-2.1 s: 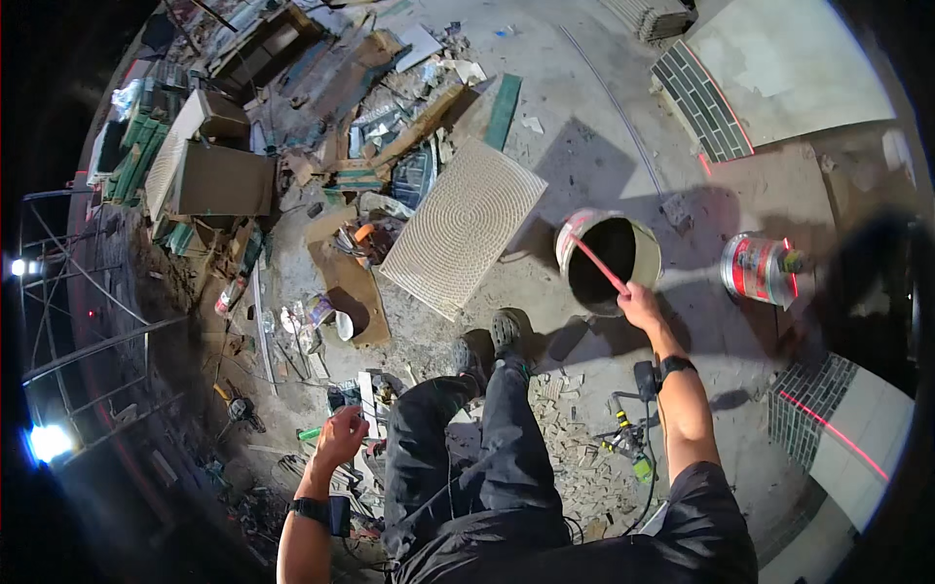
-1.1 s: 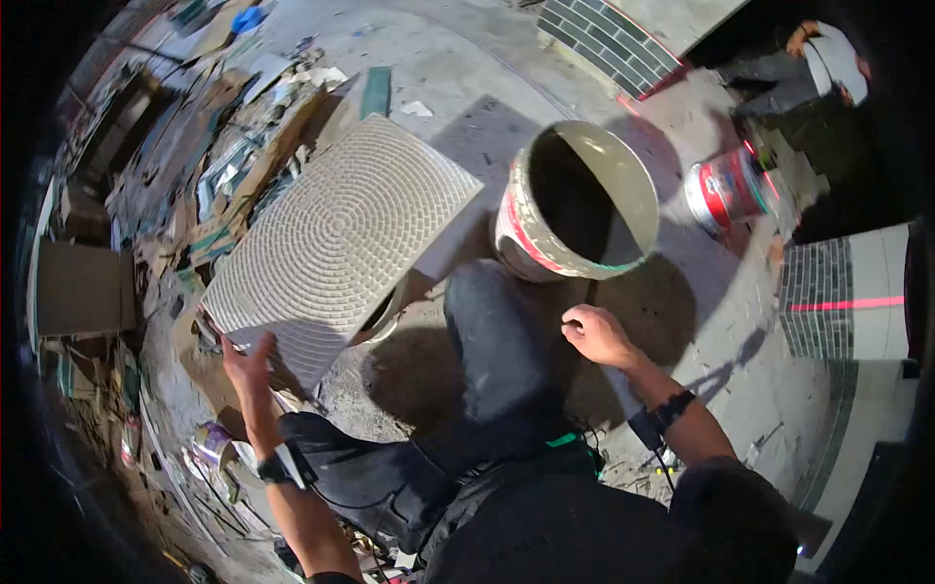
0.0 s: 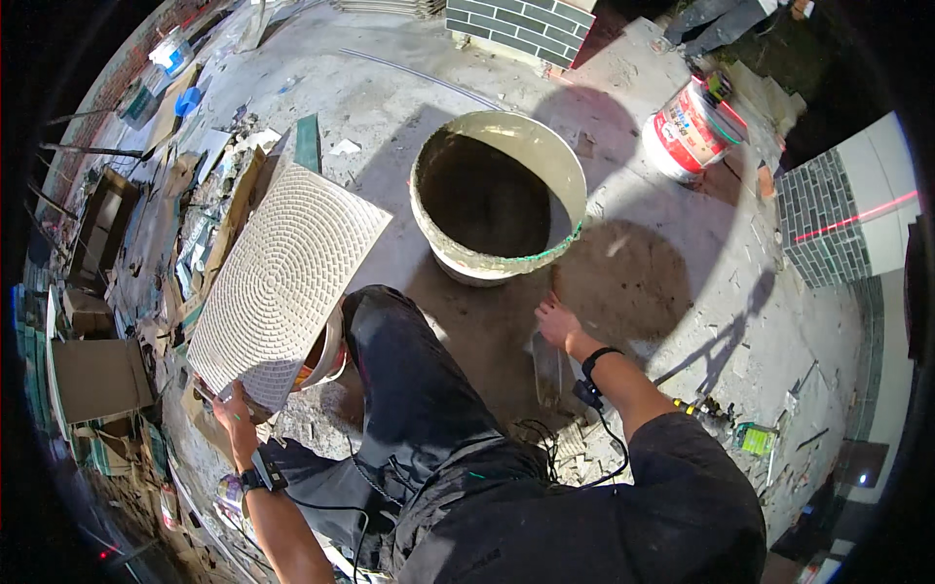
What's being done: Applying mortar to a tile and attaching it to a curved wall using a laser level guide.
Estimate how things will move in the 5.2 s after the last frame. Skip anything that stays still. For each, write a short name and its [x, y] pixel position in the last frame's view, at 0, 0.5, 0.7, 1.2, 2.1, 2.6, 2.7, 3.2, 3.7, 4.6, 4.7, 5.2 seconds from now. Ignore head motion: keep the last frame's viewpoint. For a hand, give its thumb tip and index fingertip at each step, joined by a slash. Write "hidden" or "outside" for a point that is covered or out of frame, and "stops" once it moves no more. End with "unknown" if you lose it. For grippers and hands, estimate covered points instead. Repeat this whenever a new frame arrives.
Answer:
white and red mortar bucket: [497, 197] [497, 197] [497, 197] [497, 197] [497, 197] [497, 197] [497, 197] [497, 197] [497, 197] [497, 197] [484, 204] [498, 219]
wooden-handled trowel: [548, 358] [544, 337] [553, 346] [616, 302] [599, 292] [575, 323] [571, 325] [557, 208] [554, 211] [588, 210] [578, 217] [593, 270]
left hand: [234, 381]/[223, 389] [232, 380]/[215, 383] [235, 383]/[219, 388] [230, 376]/[215, 388] [231, 373]/[224, 379] [234, 370]/[227, 377] [235, 374]/[221, 381] [235, 373]/[214, 370] [238, 371]/[225, 380] stops
right hand: [547, 329]/[548, 326] [561, 318]/[561, 310] [578, 358]/[578, 353] [603, 350]/[608, 360] [586, 348]/[597, 353] [569, 384]/[580, 382] [568, 388]/[579, 385] [603, 272]/[608, 249] [619, 239]/[616, 226] [578, 231]/[570, 235] [576, 220]/[563, 231] [586, 254]/[571, 268]

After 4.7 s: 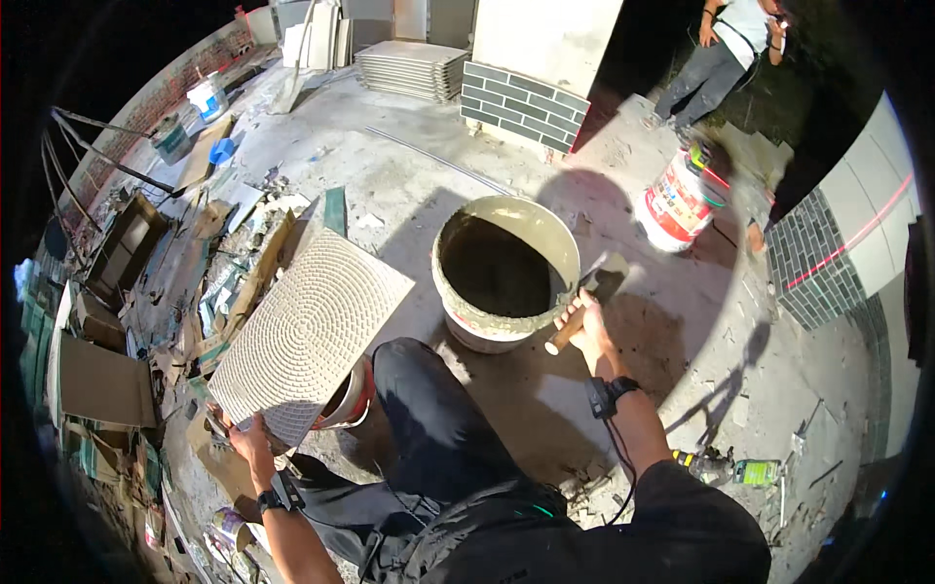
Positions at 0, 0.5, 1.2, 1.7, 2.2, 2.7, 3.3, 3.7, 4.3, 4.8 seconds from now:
large beige tile with ribbed back: [310, 334] [308, 333] [306, 340] [318, 341] [317, 342] [319, 338] [307, 341] [309, 351] [314, 358] [312, 359]
white and red mortar bucket: [504, 272] [516, 285] [556, 340] stops
wooden-handled trowel: [587, 282] [600, 326] [701, 323] [583, 313] [574, 347] [572, 324] [400, 297] [421, 253] [596, 320] [568, 356]
left hand: [255, 413]/[239, 413] [254, 415]/[233, 415] [246, 419]/[233, 424] [245, 415]/[229, 414] [250, 415]/[232, 408] [248, 414]/[229, 407] [254, 409]/[243, 409] [252, 425]/[234, 425] [250, 434]/[230, 438] [250, 436]/[238, 435]
right hand: [585, 287]/[573, 297] [595, 317]/[581, 330] [698, 378]/[707, 376] [589, 342]/[593, 338] [564, 354]/[575, 357] [610, 349]/[617, 359] [443, 352]/[451, 337] [494, 312]/[507, 292] [594, 361]/[597, 354] [559, 362]/[568, 364]

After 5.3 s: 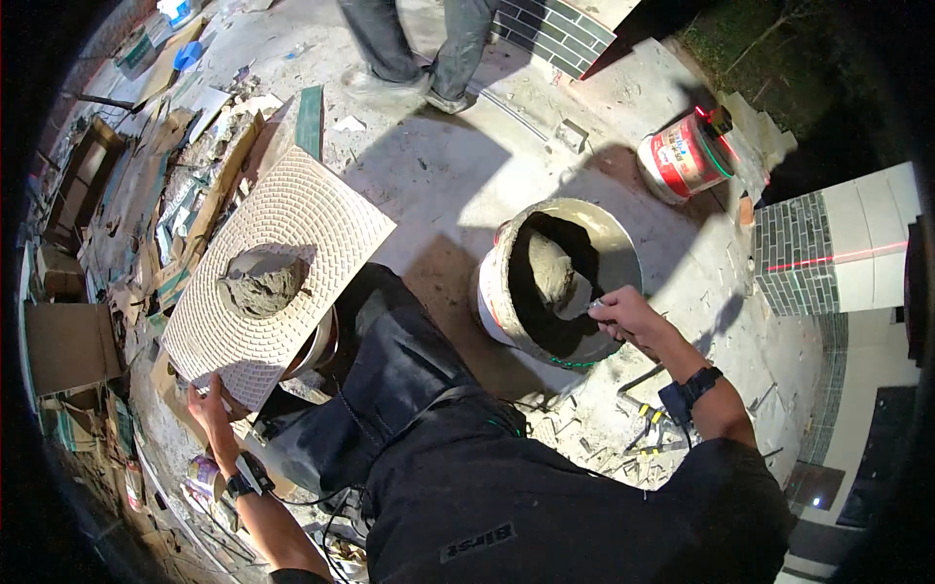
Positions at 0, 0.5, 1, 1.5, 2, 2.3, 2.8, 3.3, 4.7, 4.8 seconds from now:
large beige tile with ribbed back: [276, 277] [277, 277] [268, 282] [282, 304] [285, 314] [283, 312] stops
wooden-handled trowel: [567, 289] [584, 243] [282, 233] [638, 243] [578, 252] [565, 265] [544, 277] [585, 252] [581, 287] [575, 293]
left hand: [212, 377]/[197, 378] [221, 374]/[203, 377] [218, 373]/[203, 373] [225, 401]/[210, 401] [224, 417]/[204, 416] [227, 417]/[206, 418] [226, 409]/[207, 409] [225, 406]/[206, 406] [218, 405]/[202, 410] [217, 405]/[202, 410]
right hand: [591, 312]/[598, 320] [640, 309]/[643, 319] [365, 287]/[371, 266] [691, 299]/[704, 296] [574, 283]/[577, 274] [565, 291]/[567, 282] [568, 291]/[577, 293] [631, 297]/[639, 304] [610, 355]/[623, 346] [607, 364]/[621, 354]

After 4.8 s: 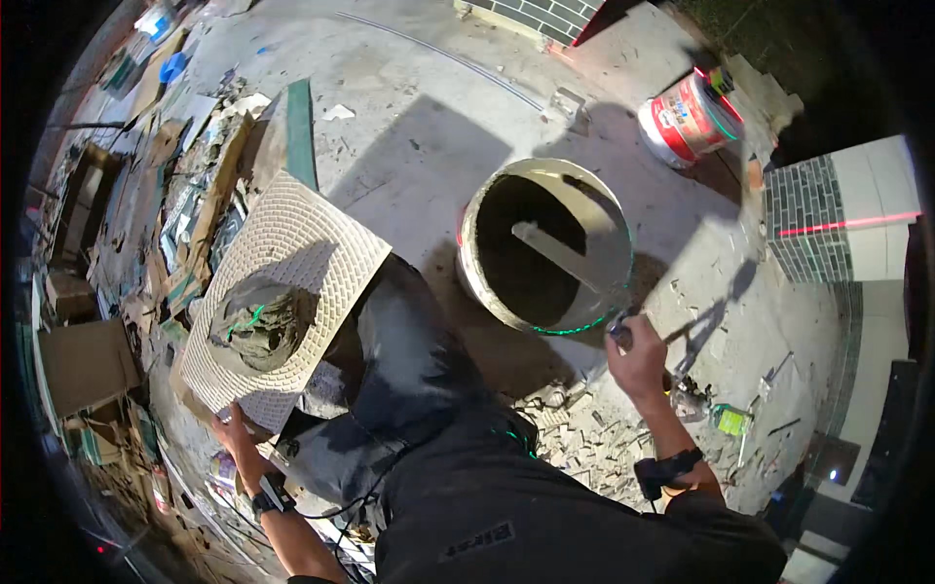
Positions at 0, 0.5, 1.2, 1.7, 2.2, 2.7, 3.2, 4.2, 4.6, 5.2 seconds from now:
large beige tile with ribbed back: [283, 301] [288, 300] [287, 293] [281, 300] [263, 320] [260, 335] [260, 333] [250, 354] stops
wooden-handled trowel: [573, 266] [595, 338] [587, 280] [631, 348] [307, 327] [286, 326] [281, 377] [250, 371] [278, 323] [250, 408]
left hand: [230, 401]/[217, 407] [233, 399]/[222, 403] [238, 391]/[223, 397] [241, 391]/[226, 398] [252, 393]/[240, 408] [248, 391]/[239, 406] [246, 390]/[240, 402] [271, 434]/[271, 418] stops
right hand: [609, 338]/[623, 328] [598, 392]/[607, 385] [603, 326]/[604, 345] [648, 392]/[657, 405] [358, 343]/[377, 323] [321, 342]/[335, 347] [328, 386]/[323, 363] [273, 371]/[284, 363] [321, 319]/[318, 311] [277, 399]/[274, 387]

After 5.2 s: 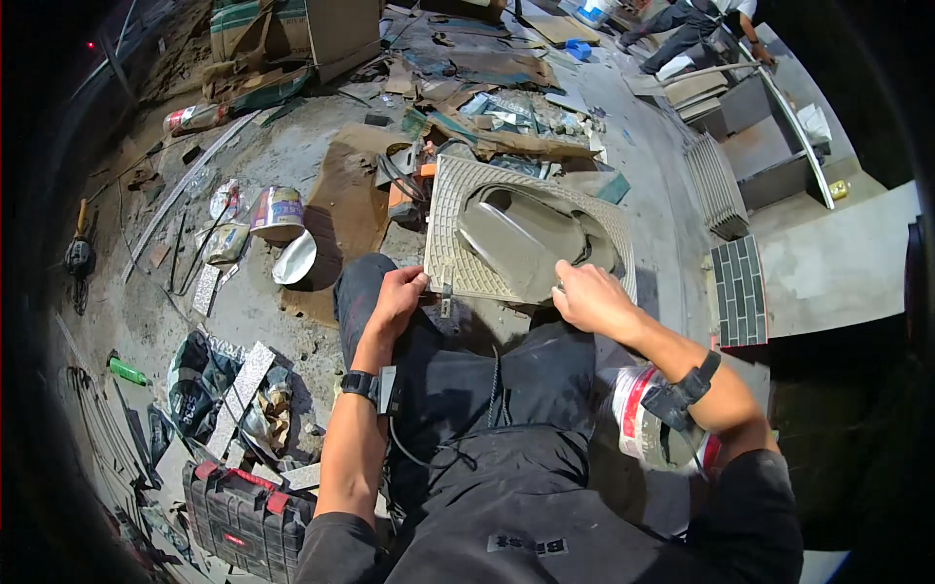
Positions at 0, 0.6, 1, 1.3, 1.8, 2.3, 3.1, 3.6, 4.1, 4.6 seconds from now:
wooden-handled trowel: [516, 254] [500, 220] [531, 265] [486, 294] [579, 256] [602, 268] [635, 276] [585, 304] [614, 320] [587, 308]
left hand: [426, 273]/[438, 272] [428, 273]/[439, 273] [429, 272]/[439, 271] [427, 271]/[439, 269] [424, 273]/[437, 271] [420, 273]/[431, 271] [412, 273]/[419, 270] [408, 274]/[415, 270] [407, 278]/[413, 280] [397, 277]/[402, 284]
right hand: [559, 286]/[570, 281] [516, 237]/[525, 249] [565, 285]/[577, 283] [520, 329]/[532, 333] [600, 278]/[605, 290] [618, 289]/[621, 297] [665, 304]/[671, 307] [619, 330]/[624, 333] [627, 360]/[635, 363] [589, 352]/[597, 357]

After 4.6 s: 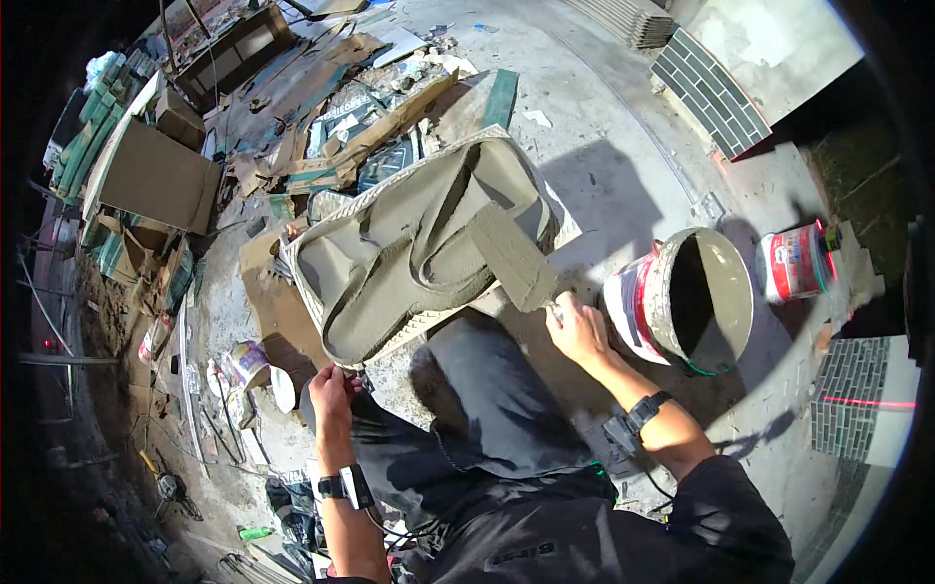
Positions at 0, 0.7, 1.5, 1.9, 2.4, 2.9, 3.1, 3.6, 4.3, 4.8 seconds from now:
wooden-handled trowel: [519, 264] [452, 321] [609, 277] [553, 254] [553, 255] [559, 171] [539, 141] [447, 142] [469, 103] [387, 178]
left hand: [338, 365]/[346, 365] [333, 362]/[341, 362] [309, 349]/[317, 353] [281, 326]/[288, 329] [284, 327]/[291, 325] [291, 326]/[300, 324] [303, 331]/[312, 328] [331, 351]/[336, 346] [332, 354]/[339, 351] [364, 360]/[369, 355]
right hand: [549, 309]/[562, 307] [506, 355]/[513, 354] [619, 324]/[629, 320] [579, 289]/[586, 290] [593, 289]/[603, 286] [589, 197]/[595, 195] [572, 164]/[582, 163] [486, 132]/[497, 132] [501, 107]/[504, 106] [412, 154]/[426, 144]

